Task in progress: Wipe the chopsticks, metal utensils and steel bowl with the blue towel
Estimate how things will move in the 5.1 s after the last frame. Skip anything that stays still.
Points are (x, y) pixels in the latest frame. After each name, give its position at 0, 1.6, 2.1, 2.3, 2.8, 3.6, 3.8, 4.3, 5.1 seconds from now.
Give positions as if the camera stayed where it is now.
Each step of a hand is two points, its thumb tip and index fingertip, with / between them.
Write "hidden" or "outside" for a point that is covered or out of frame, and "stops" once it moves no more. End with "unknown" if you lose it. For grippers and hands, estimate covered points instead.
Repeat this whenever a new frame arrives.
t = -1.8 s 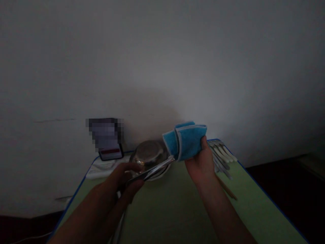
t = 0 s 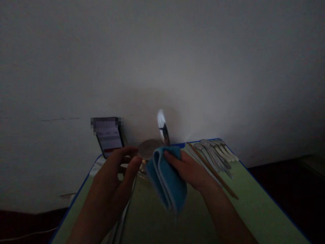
blue towel: (168, 178) (194, 184) (202, 183) (202, 179) (193, 184) (194, 188) (194, 188) (193, 188) (183, 198)
steel table knife: (167, 140) (154, 167) (159, 165) (163, 168) (158, 176) (158, 174) (158, 175) (157, 178) (161, 188)
left hand: (139, 157)/(137, 152) (108, 161)/(109, 157) (109, 161)/(110, 161) (119, 169)/(119, 171) (149, 178)/(147, 181) (147, 179)/(148, 178) (147, 180)/(148, 180) (146, 181)/(149, 184) (158, 191)/(155, 198)
right hand: (166, 154)/(162, 159) (182, 176)/(186, 178) (192, 173)/(193, 173) (194, 171)/(194, 170) (182, 179)/(187, 180) (182, 180)/(186, 179) (182, 180)/(185, 180) (181, 182)/(185, 182) (171, 194)/(169, 192)

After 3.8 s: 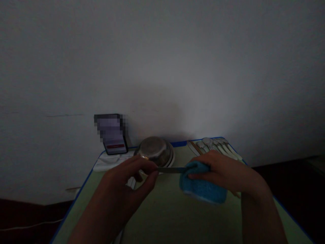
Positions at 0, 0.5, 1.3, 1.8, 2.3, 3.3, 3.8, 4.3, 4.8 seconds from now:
blue towel: (203, 184) (202, 185) (192, 195) (189, 203) (213, 188) (211, 199) (218, 204) (201, 211) (225, 194)
steel table knife: (166, 170) (164, 173) (169, 184) (172, 183) (163, 165) (161, 174) (164, 181) (166, 185) (171, 171)
left hand: (156, 175)/(156, 175) (155, 176)/(157, 179) (166, 187)/(163, 193) (171, 185)/(168, 193) (120, 165)/(121, 166) (135, 175)/(131, 183) (149, 183)/(143, 188) (159, 186)/(163, 187) (131, 177)/(131, 178)
right hand: (190, 176)/(192, 176) (189, 178)/(193, 178) (180, 189)/(177, 188) (174, 197)/(175, 192) (197, 177)/(199, 177) (190, 188)/(190, 184) (195, 192)/(195, 187) (179, 198)/(177, 189) (204, 173)/(208, 180)

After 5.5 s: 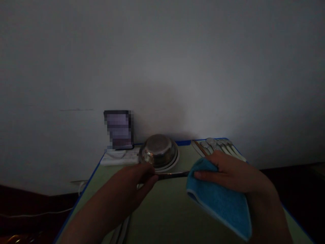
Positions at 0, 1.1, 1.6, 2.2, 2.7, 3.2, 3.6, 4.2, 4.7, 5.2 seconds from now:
blue towel: (219, 199) (235, 190) (214, 187) (187, 191) (189, 213) (194, 223) (191, 224) (199, 232) (188, 211) (189, 208)
steel table knife: (174, 176) (180, 166) (182, 156) (172, 155) (178, 170) (184, 179) (184, 180) (186, 182) (182, 170) (186, 166)
steel bowl: (158, 151) (158, 151) (158, 151) (158, 151) (158, 151) (158, 151) (158, 151) (160, 151) (157, 152) (159, 144)
left hand: (156, 177)/(158, 177) (138, 167)/(141, 160) (148, 157)/(143, 149) (158, 159)/(153, 145) (158, 157)/(154, 146) (158, 157)/(154, 146) (158, 158)/(154, 147) (158, 158)/(154, 147) (153, 174)/(151, 146) (147, 160)/(149, 142)
right hand: (196, 175)/(201, 181) (216, 164)/(219, 170) (194, 165)/(198, 168) (176, 167)/(179, 169) (183, 184)/(184, 188) (189, 193)/(189, 191) (186, 192)/(186, 197) (187, 195)/(190, 204) (184, 179)/(181, 179) (187, 175)/(182, 173)

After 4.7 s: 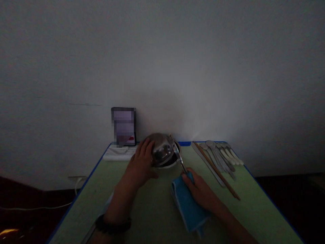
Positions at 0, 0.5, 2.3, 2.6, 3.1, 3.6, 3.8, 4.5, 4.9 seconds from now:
blue towel: (188, 205) (189, 203) (195, 210) (190, 211) stops
steel table knife: (183, 167) (187, 164) (189, 163) (189, 165) (188, 165) (187, 166) (188, 166) (193, 165) (192, 165)
steel bowl: (159, 149) (162, 141) (165, 143) (165, 143) (164, 142) (163, 140) (163, 140) (167, 141) (168, 144)
left hand: (155, 169)/(155, 143) (151, 155)/(154, 138) (150, 150)/(158, 132) (148, 151)/(158, 132) (147, 152)/(157, 132) (145, 152)/(155, 131) (145, 150)/(154, 131) (149, 150)/(160, 132) (152, 151)/(162, 134)
right hand: (185, 175)/(182, 176) (188, 171)/(183, 170) (194, 176)/(187, 183) (192, 178)/(186, 182) (192, 179)/(186, 182) (192, 179)/(186, 182) (192, 180)/(185, 181) (195, 179)/(188, 180) (195, 179)/(188, 181)

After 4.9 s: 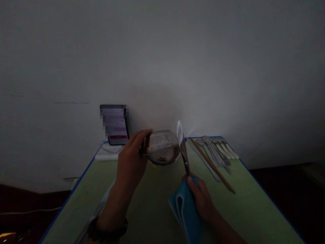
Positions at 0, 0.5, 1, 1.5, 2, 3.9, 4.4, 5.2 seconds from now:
blue towel: (185, 209) (183, 210) (185, 206) (186, 202) (176, 192) (177, 138) (193, 132) (194, 135)
steel table knife: (186, 163) (183, 163) (188, 161) (188, 161) (158, 141) (187, 137) (183, 145) (178, 159)
steel bowl: (159, 142) (157, 139) (166, 149) (164, 147) stops
left hand: (143, 150)/(153, 132) (140, 147)/(148, 130) (153, 155)/(162, 139) (169, 161)/(167, 140) (160, 141)/(165, 145) (165, 162)/(170, 160) unknown
right hand: (189, 177)/(183, 178) (187, 179)/(181, 179) (190, 174)/(183, 176) (190, 170)/(184, 171) (170, 173)/(167, 175) (185, 137)/(185, 134) (208, 122)/(198, 122) (204, 126)/(197, 124)

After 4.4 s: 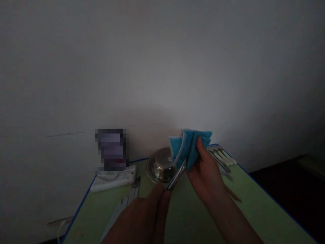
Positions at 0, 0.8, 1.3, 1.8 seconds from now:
blue towel: (188, 147) (189, 150) (211, 141) (177, 154)
steel table knife: (182, 161) (179, 175) (182, 166) (180, 153)
right hand: (199, 137)/(191, 138) (196, 140)/(190, 139) (219, 130)/(214, 125) (184, 151)/(171, 151)

